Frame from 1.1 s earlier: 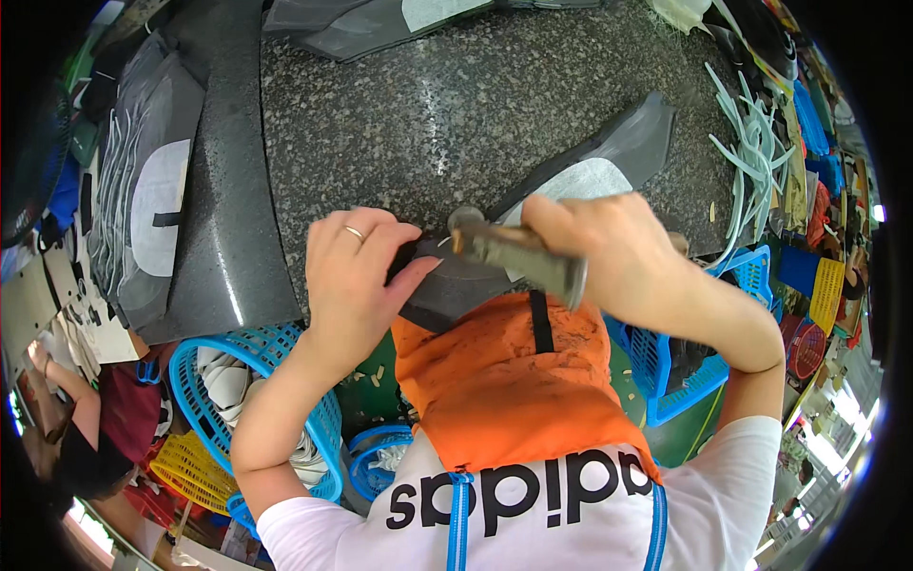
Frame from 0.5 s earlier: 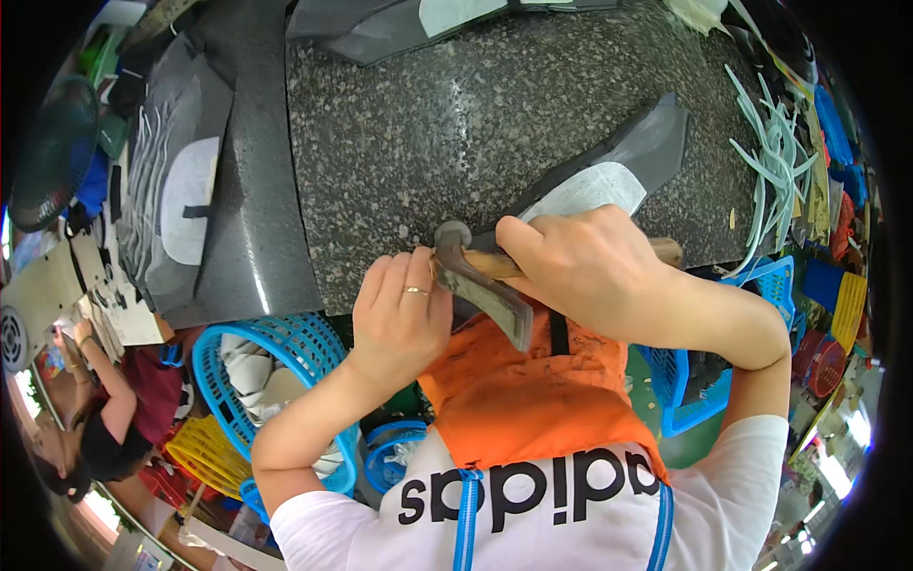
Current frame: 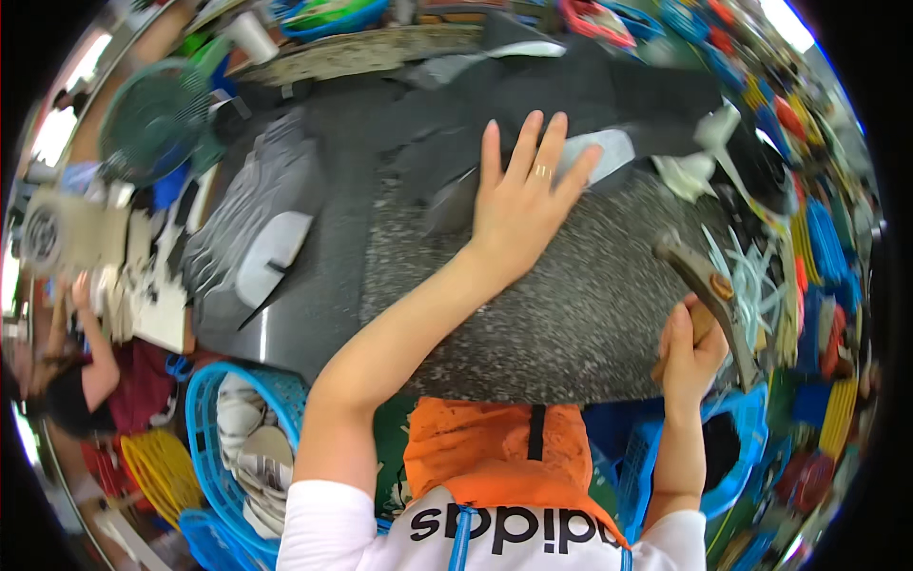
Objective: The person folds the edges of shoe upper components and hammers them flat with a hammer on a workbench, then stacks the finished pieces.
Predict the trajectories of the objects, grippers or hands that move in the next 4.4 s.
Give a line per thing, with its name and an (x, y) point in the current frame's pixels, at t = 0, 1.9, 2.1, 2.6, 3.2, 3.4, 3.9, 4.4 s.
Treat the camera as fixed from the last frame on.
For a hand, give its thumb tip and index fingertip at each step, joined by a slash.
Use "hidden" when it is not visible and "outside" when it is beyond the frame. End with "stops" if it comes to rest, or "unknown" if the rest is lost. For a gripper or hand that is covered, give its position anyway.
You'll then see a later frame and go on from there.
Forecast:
wooden-handled hammer: (702, 304) (380, 253) (383, 220) (456, 370) (632, 362) (613, 357) (619, 353) (641, 328)
gray shoe upper with white patch: (573, 161) (540, 167) stops
gray shoe upper with white patch: (275, 254) (327, 297) (355, 320) (350, 392) (492, 371) (477, 364) (485, 381) (514, 359)
left hand: (563, 203)/(595, 166) (302, 262)/(295, 262) (327, 287)/(322, 285) (295, 234)/(290, 230) (553, 345)/(549, 342) (563, 363)/(566, 347) (470, 386)/(472, 326) (303, 225)/(295, 221)
right hand: (666, 310)/(671, 301) (386, 277)/(385, 247) (392, 237)/(397, 213) (448, 369)/(455, 347) (624, 376)/(637, 352) (609, 362)/(621, 340) (600, 379)/(614, 355) (630, 349)/(639, 338)

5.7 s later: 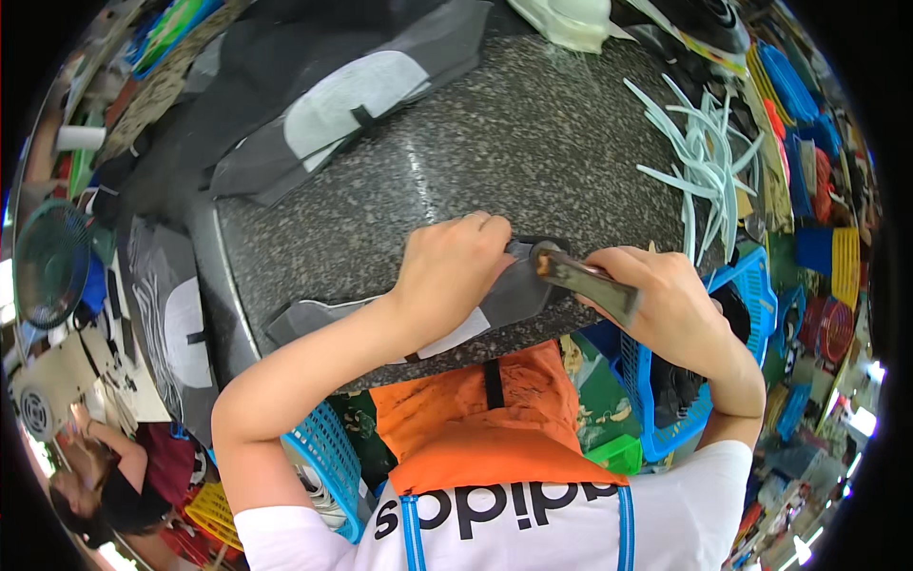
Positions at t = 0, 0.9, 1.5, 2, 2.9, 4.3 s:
wooden-handled hammer: (582, 278) (550, 274) (541, 297) (589, 252) (532, 272) (420, 320)
gray shoe upper with white patch: (435, 311) (454, 324) (453, 339) (495, 300) (478, 306) (457, 307)
left hand: (506, 260)/(498, 246) (471, 289)/(476, 277) (453, 306)/(440, 301) (482, 287)/(488, 274) (439, 304)/(444, 286) (359, 348)/(350, 337)
right hand: (601, 291)/(603, 265) (562, 283)/(580, 268) (549, 299)/(558, 281) (571, 276)/(588, 258) (524, 286)/(535, 271) (437, 323)/(434, 311)

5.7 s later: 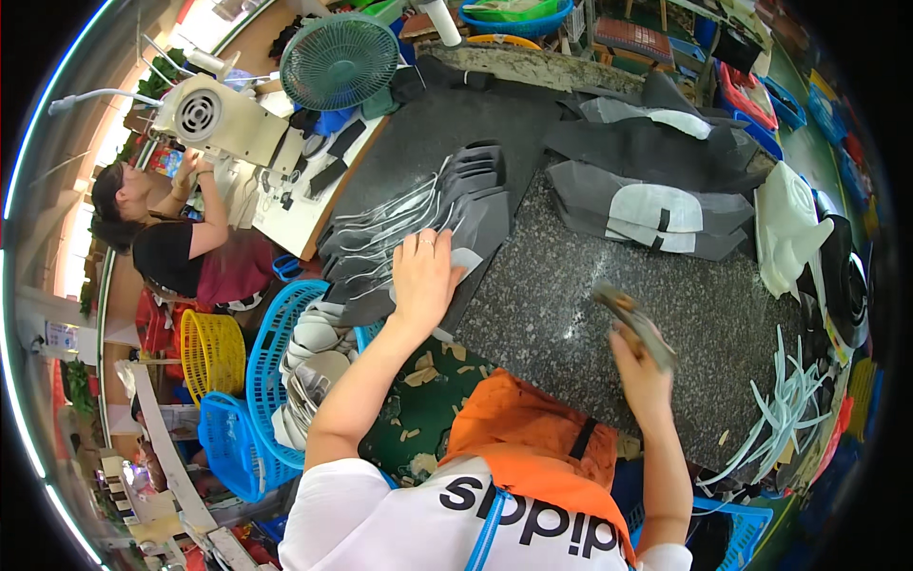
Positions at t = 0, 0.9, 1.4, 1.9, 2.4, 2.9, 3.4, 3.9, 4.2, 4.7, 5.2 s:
wooden-handled hammer: (633, 325) (682, 379) (687, 396) (657, 390) (706, 383) (682, 384) (687, 384) (661, 392) (649, 385) (617, 382) (578, 381)
gray shoe upper with white patch: (454, 264) (599, 384) (600, 374) (593, 377) (620, 385) (623, 388) (642, 378) (632, 380) (625, 376) (614, 373) (613, 365)
left hand: (456, 266)/(442, 234) (635, 391)/(636, 379) (629, 371)/(645, 366) (606, 365)/(625, 357) (640, 367)/(633, 357) (621, 366)/(632, 359) (635, 358)/(650, 350) (610, 362)/(622, 353) (592, 359)/(603, 352) (564, 357)/(576, 348) (534, 354)/(545, 346)
right hand: (616, 337)/(621, 321) (675, 391)/(687, 381) (677, 411)/(696, 413) (657, 402)/(675, 398) (688, 391)/(704, 391) (673, 394)/(688, 391) (677, 393)/(690, 393) (657, 394)/(672, 395) (639, 393)/(653, 389) (618, 387)/(632, 381) (577, 375)/(601, 382)

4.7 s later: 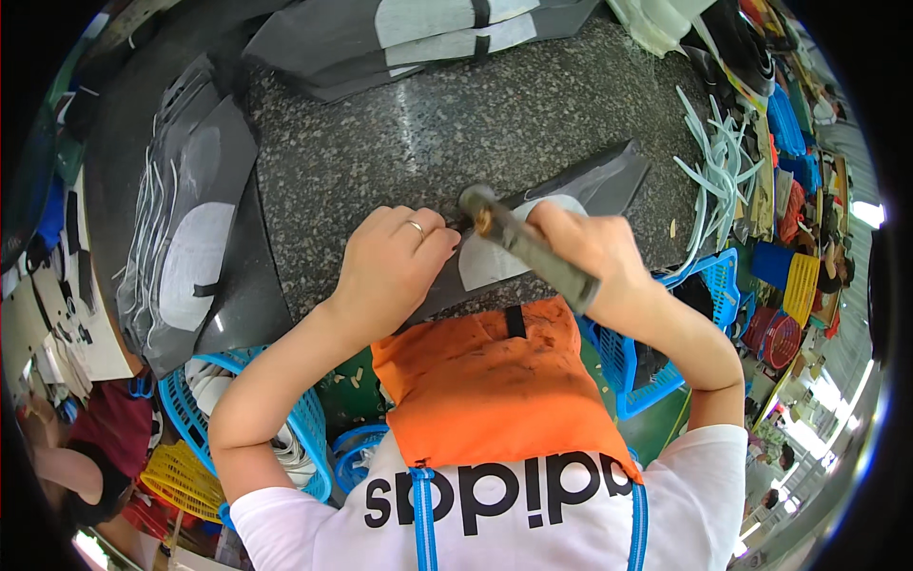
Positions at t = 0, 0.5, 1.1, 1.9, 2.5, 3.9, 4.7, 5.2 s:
wooden-handled hammer: (525, 246) (479, 280) (438, 270) (604, 100) (269, 231) (617, 231) (580, 237) (618, 190)
gray shoe upper with white patch: (516, 240) (512, 231) (509, 225) (475, 18) (454, 21) stops
gray shoe upper with white patch: (197, 260) (197, 260) (197, 260) (197, 260) (252, 250) (491, 267) (491, 278) (542, 237)
left hand: (438, 253)/(446, 237) (402, 274)/(407, 262) (384, 291)/(379, 282) (479, 66)/outside (275, 269)/(248, 280) (535, 210)/(540, 199) (498, 244)/(514, 220) (553, 188)/(544, 175)
right hand: (530, 250)/(544, 234) (473, 275)/(508, 263) (433, 280)/(470, 262) (574, 111)/(574, 106) (292, 229)/(278, 206) (620, 253)/(631, 237) (584, 239)/(604, 232) (612, 206)/(629, 201)

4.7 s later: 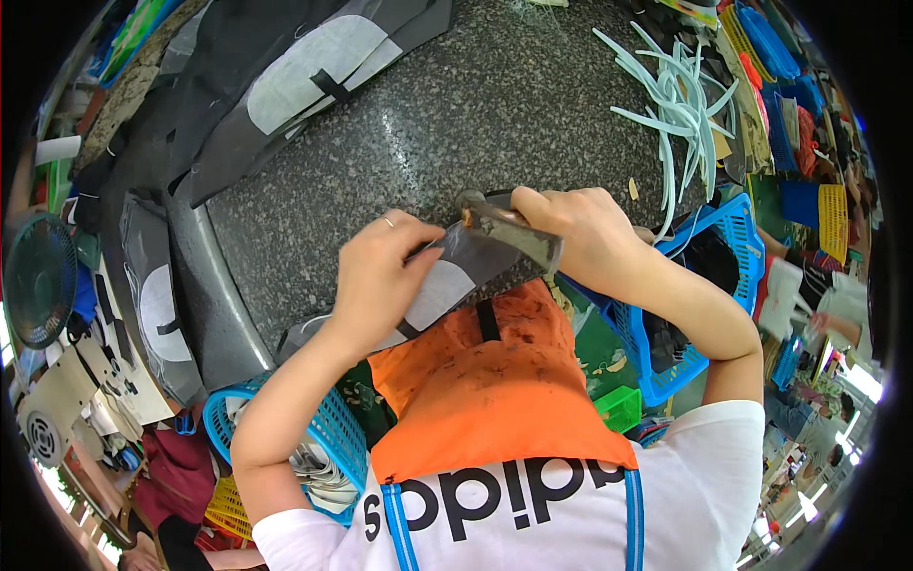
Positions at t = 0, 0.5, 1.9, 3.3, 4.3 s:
wooden-handled hammer: (511, 230) (545, 168) (490, 222) (386, 271) (571, 139)
gray shoe upper with white patch: (421, 293) (463, 242) (453, 244) (421, 257) (313, 66)
left hand: (432, 257)/(440, 230) (474, 187)/(461, 178) (416, 232)/(418, 219) (344, 297)/(331, 287) (366, 115)/(350, 51)
right hand: (516, 231)/(537, 218) (544, 187)/(562, 176) (492, 221)/(506, 210) (391, 281)/(416, 258) (514, 165)/(511, 140)

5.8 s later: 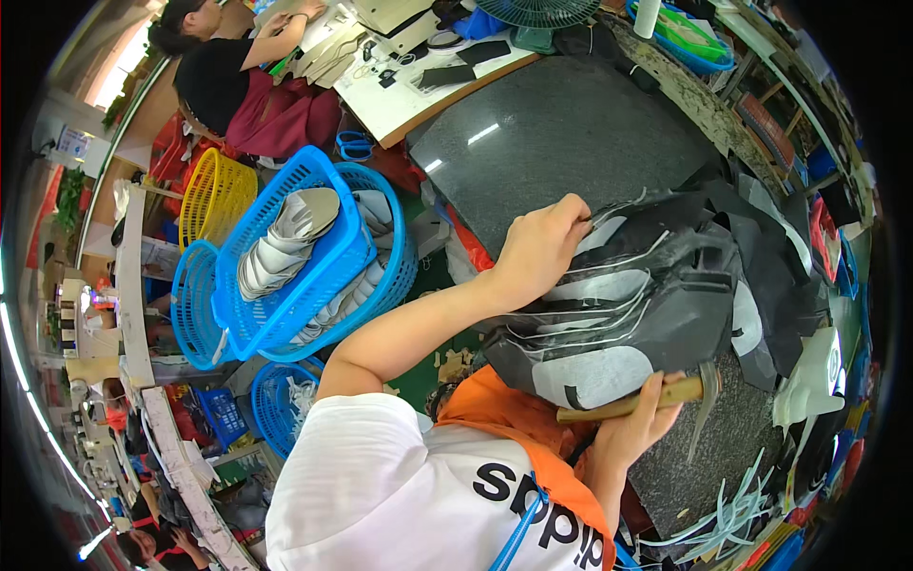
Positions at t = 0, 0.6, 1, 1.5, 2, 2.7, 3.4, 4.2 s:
wooden-handled hammer: (671, 395) (685, 442) (697, 462) (690, 471) (698, 466) (682, 447) (656, 493) (692, 494)
stack of gray shoe uppers: (621, 317) (651, 371) (668, 403) (670, 415) (687, 414) (684, 374) (677, 386) (706, 413)
gray shoe upper with white patch: (602, 233) (631, 222) (572, 145) (688, 215) (688, 215) hidden hidden hidden
gray shoe upper with white patch: hidden hidden hidden (634, 235) (621, 190) hidden hidden hidden
gray shoe upper with white patch: hidden hidden hidden hidden hidden hidden (667, 349) (629, 207)
left hand: (588, 229)/(586, 219) (576, 187)/(578, 178) (538, 109)/(542, 95) (610, 198)/(621, 190) (641, 410)/(642, 397) (651, 351)/(658, 348) (634, 293)/(642, 291) (664, 412)/(672, 393)
right hand: (651, 377)/(666, 368) (648, 424)/(685, 405) (668, 444)/(694, 434) (658, 452)/(678, 458) (676, 437)/(690, 443) (648, 418)/(675, 429) (632, 444)/(638, 449) (677, 447)/(686, 468)

